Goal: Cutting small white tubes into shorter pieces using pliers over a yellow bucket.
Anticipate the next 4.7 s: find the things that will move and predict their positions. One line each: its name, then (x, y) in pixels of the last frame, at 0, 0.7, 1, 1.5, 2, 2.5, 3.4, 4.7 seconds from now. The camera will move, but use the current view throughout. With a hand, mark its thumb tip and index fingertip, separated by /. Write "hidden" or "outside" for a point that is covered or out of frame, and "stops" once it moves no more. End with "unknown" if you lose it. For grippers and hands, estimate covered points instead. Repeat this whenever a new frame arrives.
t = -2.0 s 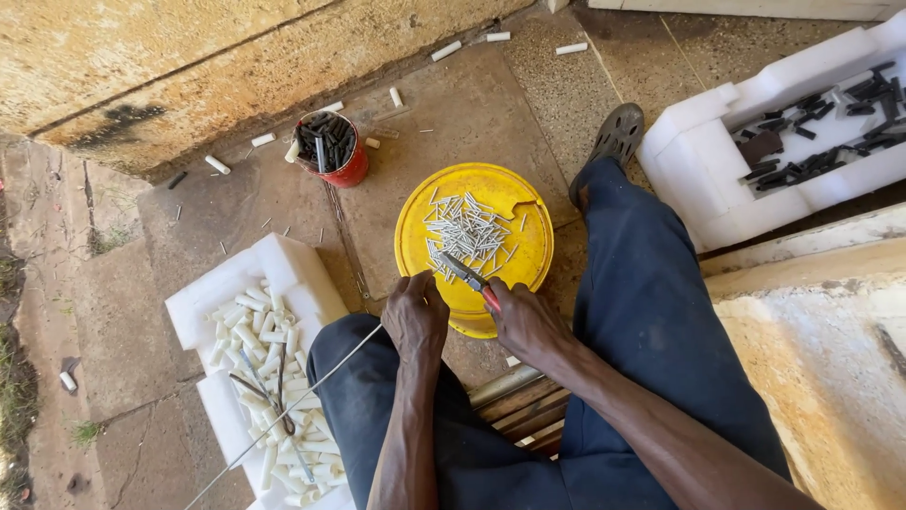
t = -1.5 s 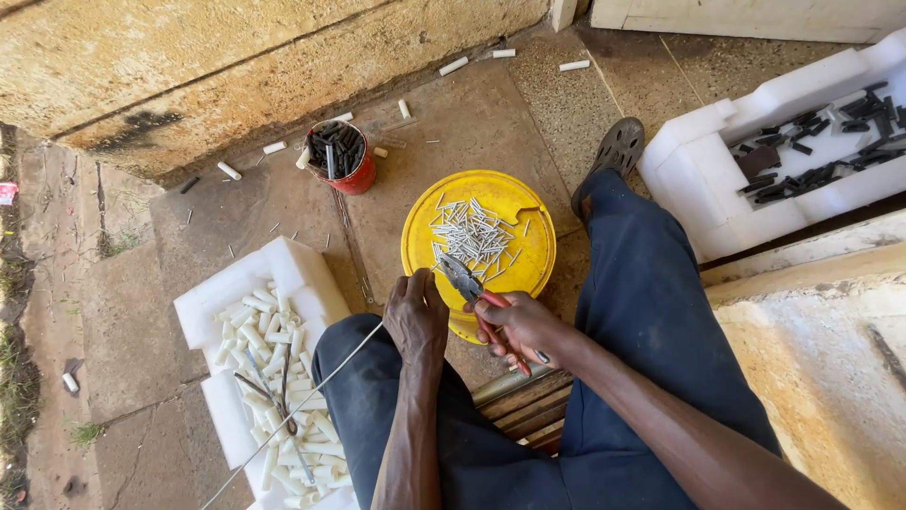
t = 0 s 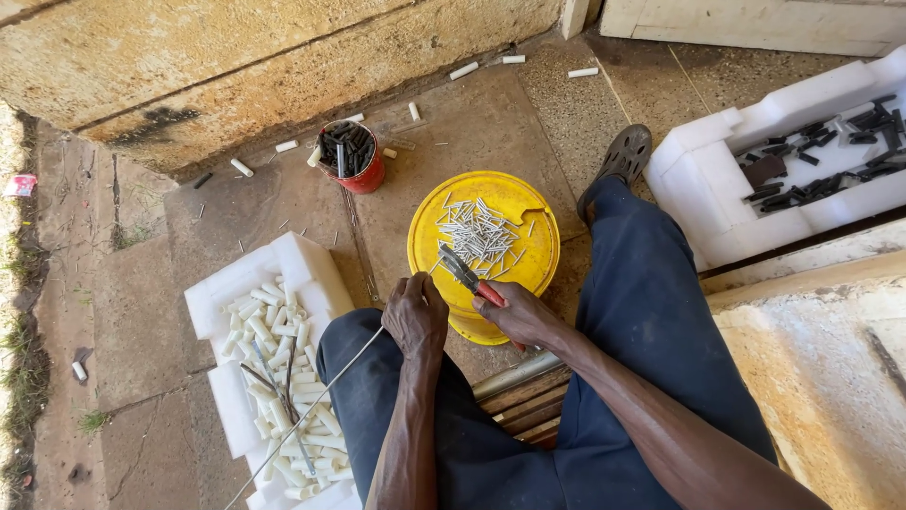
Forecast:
left hand: (424, 277)/(427, 278) (431, 279)/(438, 283) (438, 281)/(444, 286) (439, 283)/(443, 287) (439, 282)/(443, 282) (431, 276)/(434, 280) stops
right hand: (477, 302)/(477, 305) (471, 309)/(473, 311) (469, 307)/(471, 308) (467, 309)/(473, 309) (474, 312)/(477, 316) (487, 312)/(484, 318) (494, 312)/(494, 287) (475, 301)/(474, 305)

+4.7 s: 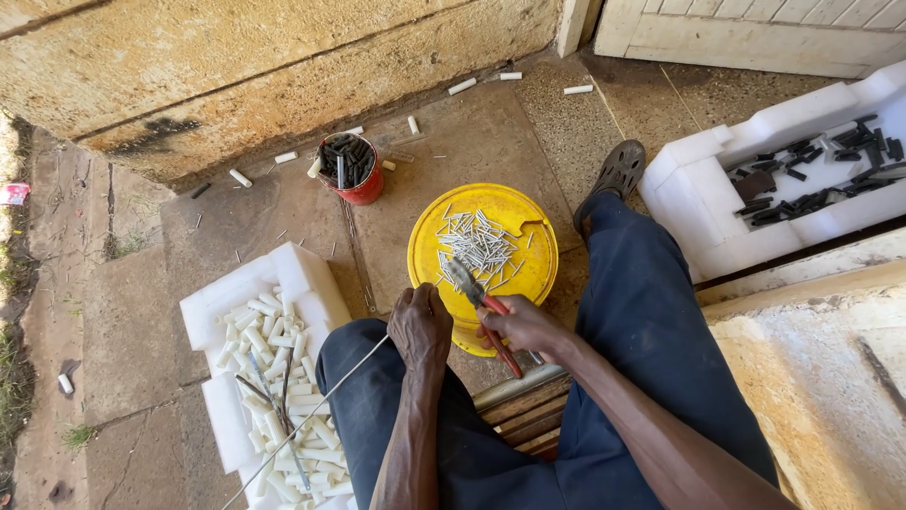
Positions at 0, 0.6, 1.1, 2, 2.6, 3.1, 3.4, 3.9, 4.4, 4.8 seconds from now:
red-handled pliers: (483, 302) (481, 305) (480, 302) (473, 303) (473, 304) (475, 307) (471, 305) (490, 305) (483, 312) (495, 287)
long thin white rod: (333, 391) (322, 395) (318, 396) (314, 398) (315, 397) (303, 399) (313, 401) (316, 397) (326, 392) (323, 398)
left hand: (430, 287)/(433, 291) (431, 287)/(435, 292) (435, 288)/(440, 293) (444, 292)/(447, 295) (447, 295)/(446, 300) (445, 294)/(446, 298) (442, 292)/(445, 296) (437, 288)/(440, 291) (434, 283)/(437, 288) (431, 296)/(433, 297)
right hand: (477, 312)/(476, 316) (483, 323)/(483, 324) (474, 309)/(474, 310) (470, 323)/(482, 329) (473, 321)/(480, 326) (474, 332)/(479, 334) (470, 325)/(471, 331) (491, 322)/(489, 322) (477, 318)/(481, 340) (494, 307)/(495, 312)

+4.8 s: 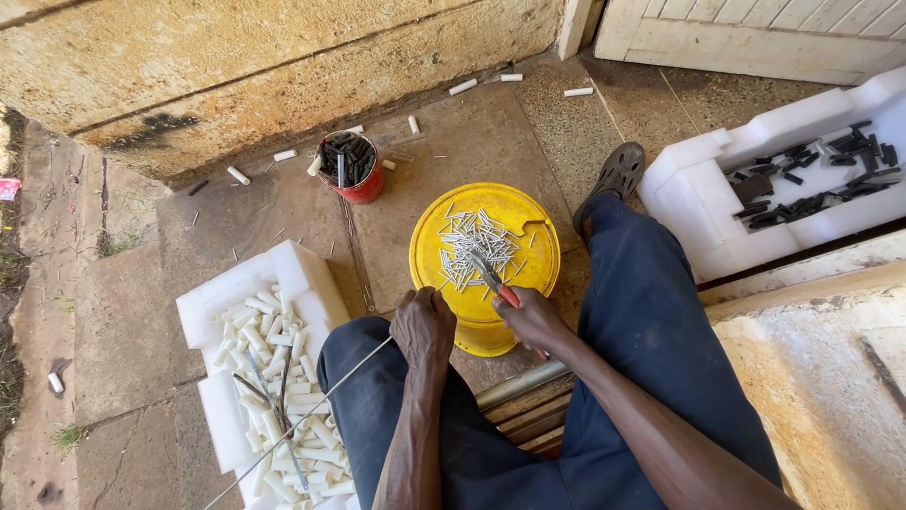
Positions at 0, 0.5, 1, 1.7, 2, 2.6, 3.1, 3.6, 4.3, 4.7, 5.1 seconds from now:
red-handled pliers: (498, 285) (482, 309) (483, 302) (482, 299) (481, 301) (479, 308) (491, 307) (490, 317) (492, 298) (495, 300) (494, 288)
long thin white rod: (326, 395) (331, 393) (328, 394) (321, 391) (319, 397) (295, 402) (319, 398) (324, 391) (318, 396) (331, 389) (331, 391)
left hand: (435, 293)/(436, 295) (435, 289)/(436, 293) (438, 288)/(441, 292) (444, 293)/(449, 294) (448, 296)/(449, 297) (454, 293)/(454, 297) (444, 287)/(446, 290) (443, 282)/(444, 289) (441, 286)/(446, 288) (436, 281)/(438, 285) (431, 283)/(434, 285)
right hand: (498, 305)/(498, 310) (478, 310)/(474, 317) (485, 324)/(483, 321) (481, 314)/(481, 316) (478, 317)/(484, 324) (473, 322)/(482, 333) (485, 319)/(487, 328) (490, 312)/(483, 334) (497, 323)/(494, 314) (493, 314)/(493, 321) (489, 290)/(486, 297)

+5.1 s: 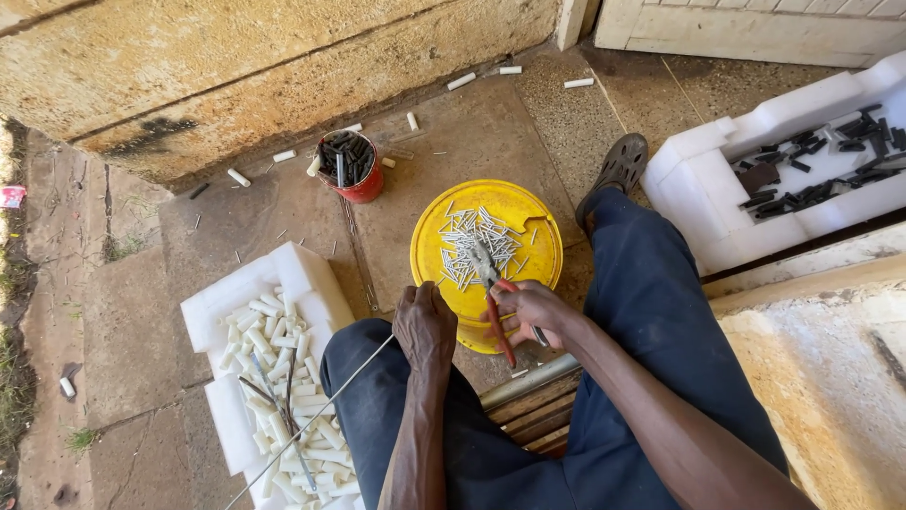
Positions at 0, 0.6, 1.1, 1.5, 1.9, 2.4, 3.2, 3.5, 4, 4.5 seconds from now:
red-handled pliers: (495, 289) (482, 316) (491, 305) (485, 303) (480, 303) (480, 304) (481, 309) (479, 307) (500, 308) (496, 326)
long thin white rod: (333, 397) (333, 397) (323, 398) (337, 397) (334, 399) (333, 399) (319, 401) (312, 402) (318, 398) (295, 388)
left hand: (431, 286)/(434, 287) (438, 289)/(443, 294) (438, 290)/(441, 292) (447, 292)/(450, 295) (450, 295)/(452, 297) (452, 293)/(455, 295) (454, 298)/(454, 300) (449, 295)/(451, 296) (445, 291)/(449, 291) (438, 287)/(444, 296)
right hand: (490, 291)/(487, 298) (476, 333)/(476, 335) (488, 321)/(491, 329) (480, 318)/(485, 326) (474, 321)/(477, 327) (474, 324)/(483, 334) (478, 337)/(487, 339) (476, 329)/(481, 338) (505, 328)/(500, 327) (495, 324)/(489, 342)

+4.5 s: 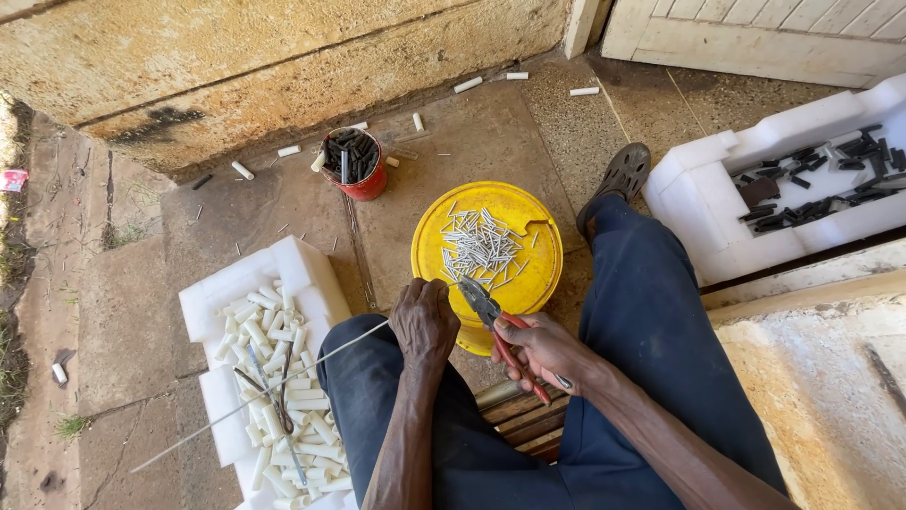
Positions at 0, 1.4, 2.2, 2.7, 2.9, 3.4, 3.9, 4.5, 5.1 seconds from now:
red-handled pliers: (495, 323) (492, 316) (494, 289) (473, 316) (477, 312) (484, 304) stops
long thin white rod: (293, 375) (319, 385) (316, 394) (319, 392) (322, 391) (331, 391) (326, 384) (326, 380) (326, 374)
right hand: (494, 320)/(487, 338) (488, 323)/(490, 337) (490, 298)/(486, 303) (470, 322)/(465, 330) (472, 325)/(474, 334) (479, 318)/(479, 323) (475, 318)/(478, 328) (474, 321)/(472, 324) (482, 329)/(482, 333)

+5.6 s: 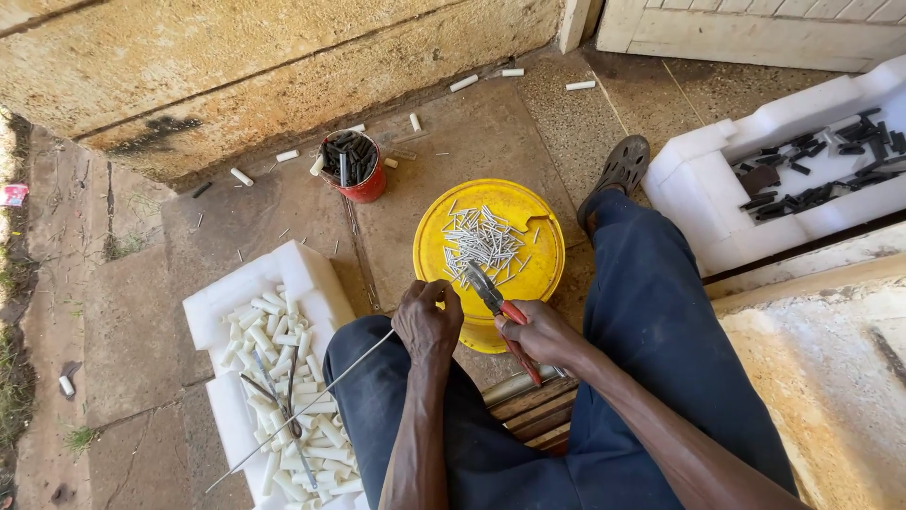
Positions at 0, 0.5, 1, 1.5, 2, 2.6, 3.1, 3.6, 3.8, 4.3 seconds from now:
long thin white rod: (330, 385) (344, 380) (339, 390) (342, 391) (342, 392) (349, 378) (350, 372) (351, 372) (353, 367) (347, 377)
right hand: (503, 319)/(500, 324) (492, 319)/(480, 339) (510, 321)/(508, 292) (486, 303)/(483, 315) (485, 324)/(483, 328) (493, 322)/(495, 325) (484, 321)/(490, 327) (482, 324)/(490, 332) (482, 326)/(492, 337) (492, 326)/(489, 331)

